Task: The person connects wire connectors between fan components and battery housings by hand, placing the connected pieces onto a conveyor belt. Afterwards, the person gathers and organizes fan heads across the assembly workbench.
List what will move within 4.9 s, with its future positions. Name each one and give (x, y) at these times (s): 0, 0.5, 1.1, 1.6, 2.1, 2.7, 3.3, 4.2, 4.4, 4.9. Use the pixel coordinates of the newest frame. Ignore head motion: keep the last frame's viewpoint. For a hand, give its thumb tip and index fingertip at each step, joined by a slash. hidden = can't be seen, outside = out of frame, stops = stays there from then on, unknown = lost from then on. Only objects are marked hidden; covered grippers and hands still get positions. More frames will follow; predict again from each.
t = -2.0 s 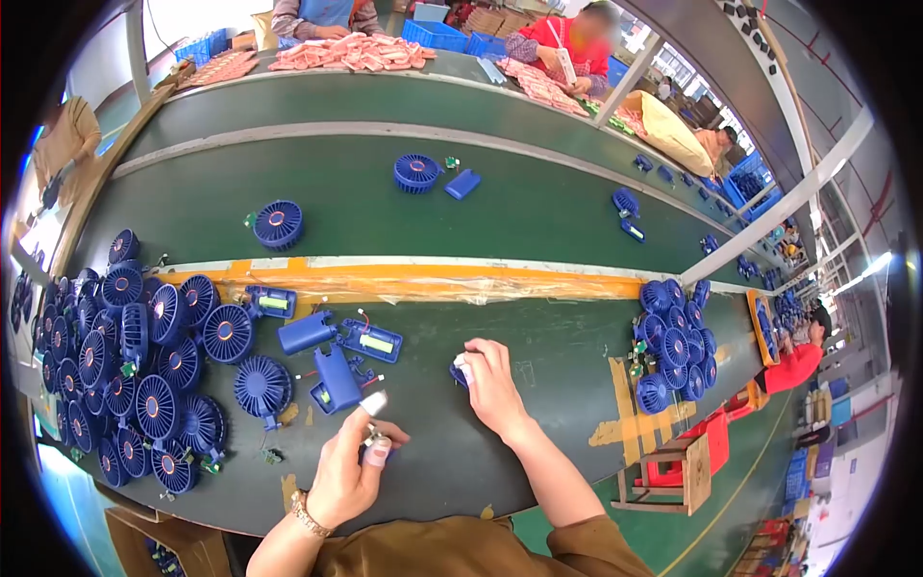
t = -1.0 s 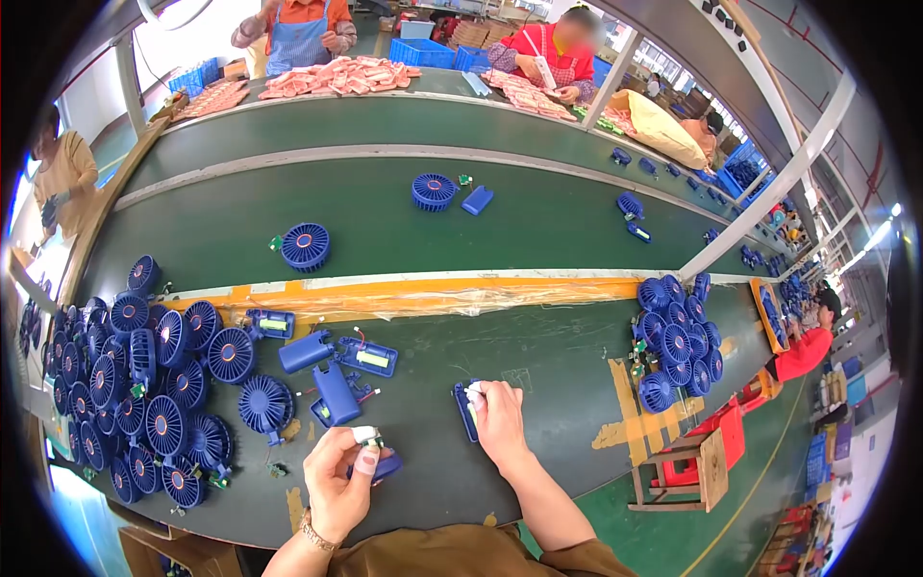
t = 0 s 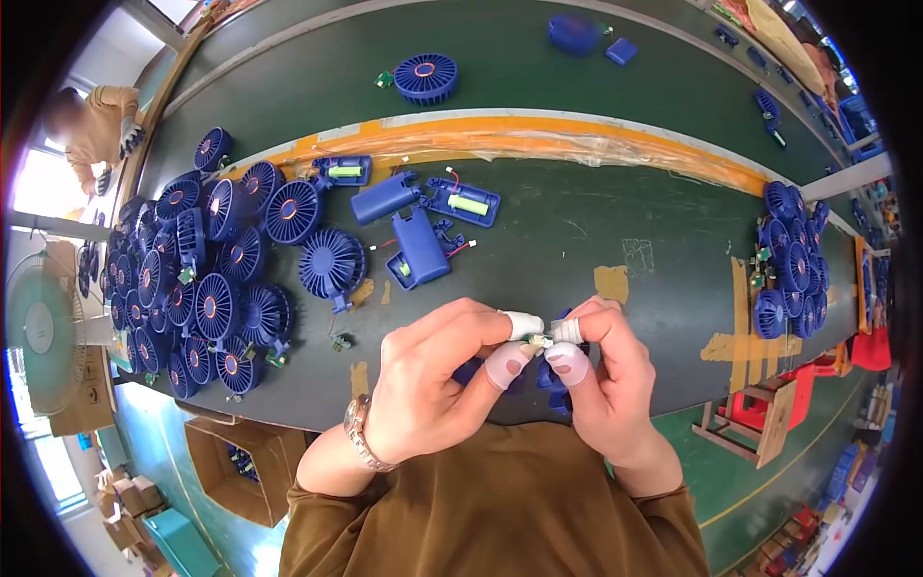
blue fan head: (473, 372) (493, 380) (515, 388) (507, 399) (479, 402) (400, 130) (418, 22) stops
blue battery housing: (555, 381) (551, 368) (577, 342) (576, 347) (561, 362) (421, 113) (539, 13) stops
blue fan head: (425, 78) (425, 78) (425, 78) (425, 78) (425, 78) (425, 78) (578, 74) (473, 310) (540, 400) (526, 368)
blue battery housing: (463, 202) (463, 202) (463, 202) (463, 202) (463, 202) (463, 202) (589, 263) (567, 429) (571, 428) (555, 404)
left hand: (514, 348)/(519, 328) (505, 346)/(525, 326) (515, 352)/(516, 326) (512, 364)/(510, 345) (501, 374)/(495, 366) (403, 58)/(400, 51) (525, 72)/(523, 60) (506, 369)/(510, 330) (528, 370)/(539, 349) (513, 350)/(516, 333)
right hand: (543, 352)/(563, 343) (542, 346)/(552, 330) (546, 365)/(562, 361) (544, 363)/(566, 362) (532, 371)/(555, 364) (466, 190)/(487, 153) (577, 295)/(615, 232) (562, 377)/(552, 362) (563, 373)/(554, 368) (546, 362)/(556, 348)

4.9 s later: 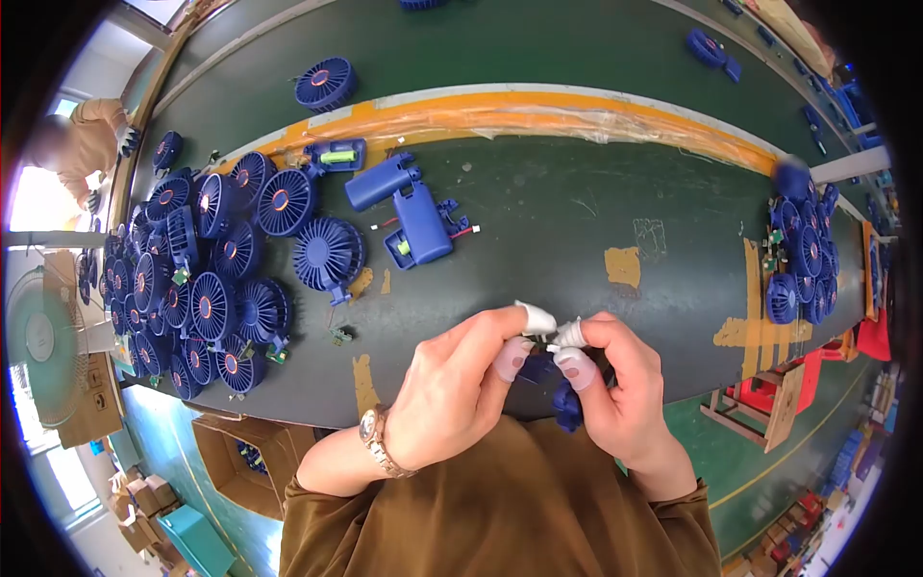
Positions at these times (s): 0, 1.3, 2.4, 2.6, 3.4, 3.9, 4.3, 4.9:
blue fan head: (537, 368) (512, 303) outside stops
blue battery housing: (568, 405) (577, 363) (638, 28) stops
blue fan head: (325, 84) (325, 84) (325, 84) (477, 22) (357, 356) (427, 294) (455, 278) (499, 302)
blue battery housing: (401, 248) (401, 248) (401, 248) (401, 248) (418, 241) (592, 355) (623, 353) (596, 344)
left hand: (522, 345)/(525, 326) (514, 321)/(525, 296) (392, 34)/(362, 38) (408, 39)/(378, 49) (259, 341)/(252, 314) (399, 308)/(400, 281) (450, 313)/(453, 295) (467, 316)/(470, 294)
right hand: (558, 357)/(568, 342) (548, 300)/(543, 288) (430, 249)/(451, 199) (438, 259)/(454, 200) (456, 254)/(453, 233) (616, 335)/(616, 317) (638, 326)/(638, 302) (601, 319)/(598, 304)

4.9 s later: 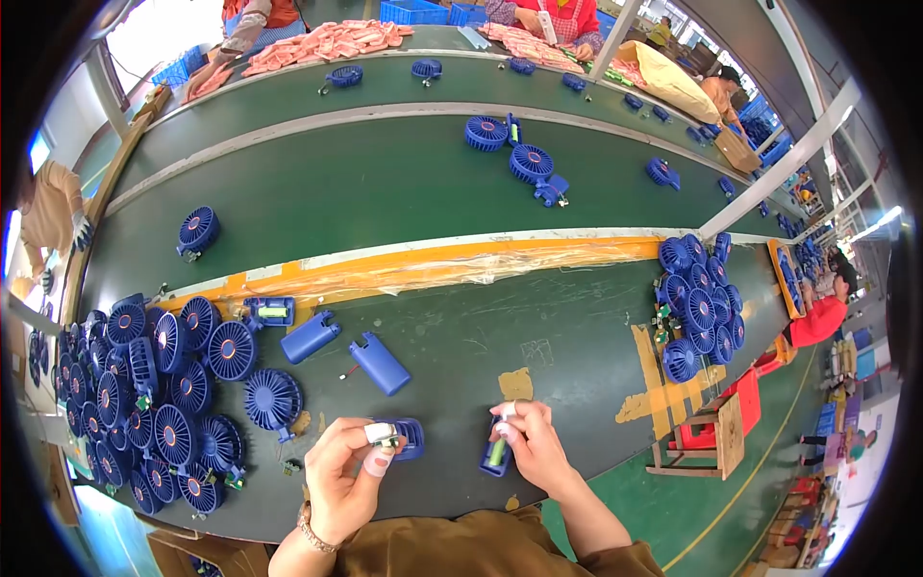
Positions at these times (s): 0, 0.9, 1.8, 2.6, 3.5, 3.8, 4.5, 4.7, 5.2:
blue fan head: (405, 439) (444, 475) hidden (372, 191) (417, 210) stops
blue battery housing: (496, 452) (464, 459) hidden hidden (544, 204) stops
blue fan head: (198, 228) (198, 228) (198, 228) (198, 228) (282, 350) (388, 439) (415, 450) (413, 456) (424, 450)
blue battery housing: (379, 364) (379, 364) (379, 364) (380, 364) (463, 388) (458, 414) (482, 503) (479, 500) (475, 497)
left hand: (387, 448)/(387, 434) (438, 460)/(433, 442) (383, 442)/(377, 434) (404, 218)/(399, 208) (228, 260)/(222, 246) (380, 435)/(375, 417) (429, 466)/(430, 450) (432, 471)/(434, 457) (427, 471)/(428, 460)
right hand: (501, 431)/(496, 420) (470, 457)/(475, 453) (448, 472)/(466, 467) (378, 382)/(389, 328) (469, 367)/(470, 361) (457, 390)/(454, 384) (464, 474)/(451, 454) (460, 470)/(451, 455) (456, 465)/(460, 454)

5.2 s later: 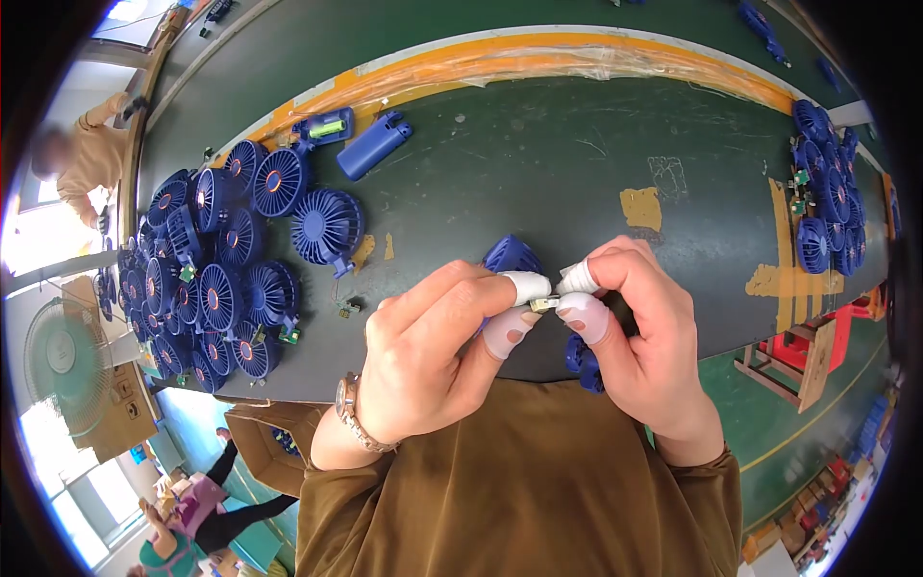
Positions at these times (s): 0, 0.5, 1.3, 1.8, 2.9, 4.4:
blue fan head: (511, 263) (521, 259) outside outside stops
blue battery housing: (584, 362) (594, 360) outside hidden hidden hidden
left hand: (517, 312)/(519, 291) (517, 325)/(513, 310) (390, 0)/outside (583, 259)/(585, 221) (548, 307)/(558, 264) (544, 315)/(521, 295)
right hand: (563, 304)/(572, 287) (560, 305)/(569, 290) (675, 191)/(636, 174) (650, 262)/(612, 235) (620, 328)/(612, 292) (573, 350)/(574, 318)

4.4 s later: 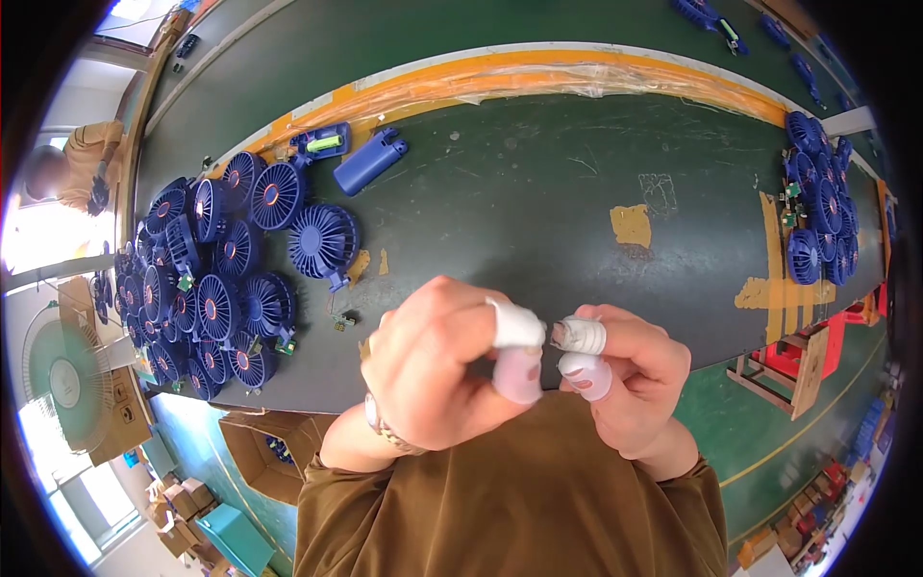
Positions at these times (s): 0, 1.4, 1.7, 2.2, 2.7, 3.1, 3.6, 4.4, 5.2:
blue fan head: (323, 241) (323, 241) (323, 241) (323, 241) (323, 241) (323, 241) (307, 251) (339, 251) (328, 260)
blue battery housing: (369, 162) (369, 162) (369, 162) (369, 162) (369, 162) (369, 162) (369, 162) (582, 235) (568, 264)
left hand: (530, 336)/(509, 318) (540, 375)/(528, 353) (530, 403)/(515, 373) (543, 448)/(551, 394) (518, 430)/(517, 394) (506, 384)/(483, 378) (333, 262)/(293, 228) (400, 296)/(431, 268) (393, 330)/(387, 299)
right hand: (558, 368)/(559, 339) (526, 391)/(534, 368) (526, 394)/(537, 369) (531, 417)/(535, 400) (526, 400)/(526, 391) (538, 388)/(533, 382) (412, 207)/(399, 148) (610, 246)/(611, 216) (569, 236)/(565, 227)

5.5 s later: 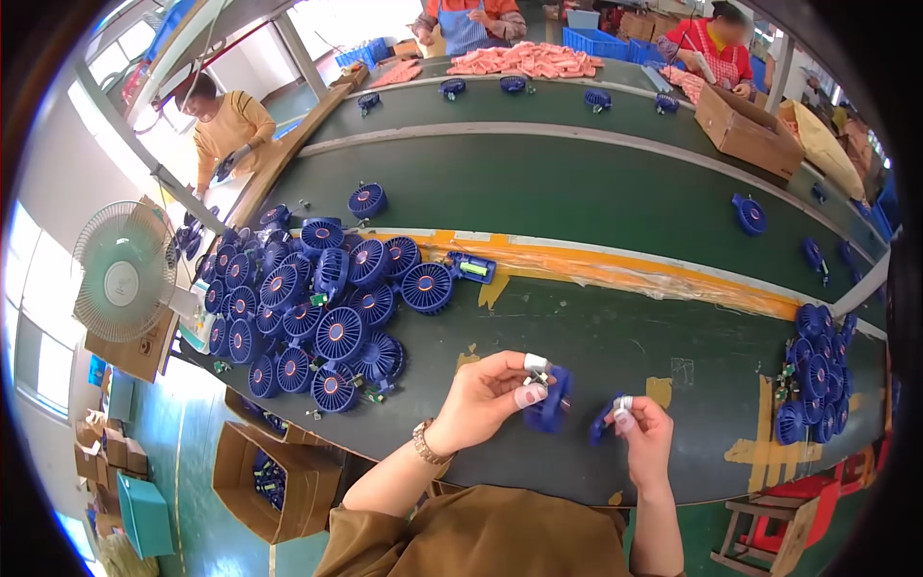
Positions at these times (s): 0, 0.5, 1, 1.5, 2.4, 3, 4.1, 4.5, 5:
blue fan head: (548, 398) (560, 447) (612, 423) (593, 416) (561, 405) (582, 390) (526, 387) (577, 309) (625, 219)
blue battery housing: (601, 424) (617, 484) (625, 433) (630, 381) (650, 372) (631, 368) (585, 423) (590, 178) hidden
left hand: (539, 393)/(544, 368) (584, 449)/(598, 407) (602, 426)/(612, 404) (581, 409)/(602, 394) (584, 413)/(591, 395) (575, 421)/(580, 406) (556, 402)/(549, 392) (602, 209)/(607, 199) (591, 380)/(598, 361)
right hand: (618, 413)/(616, 405) (616, 459)/(617, 452) (619, 431)/(628, 422) (610, 415)/(621, 406) (607, 411)/(622, 408) (598, 417)/(617, 411) (570, 395)/(578, 384) (624, 353)/(629, 338) (604, 390)/(606, 372)

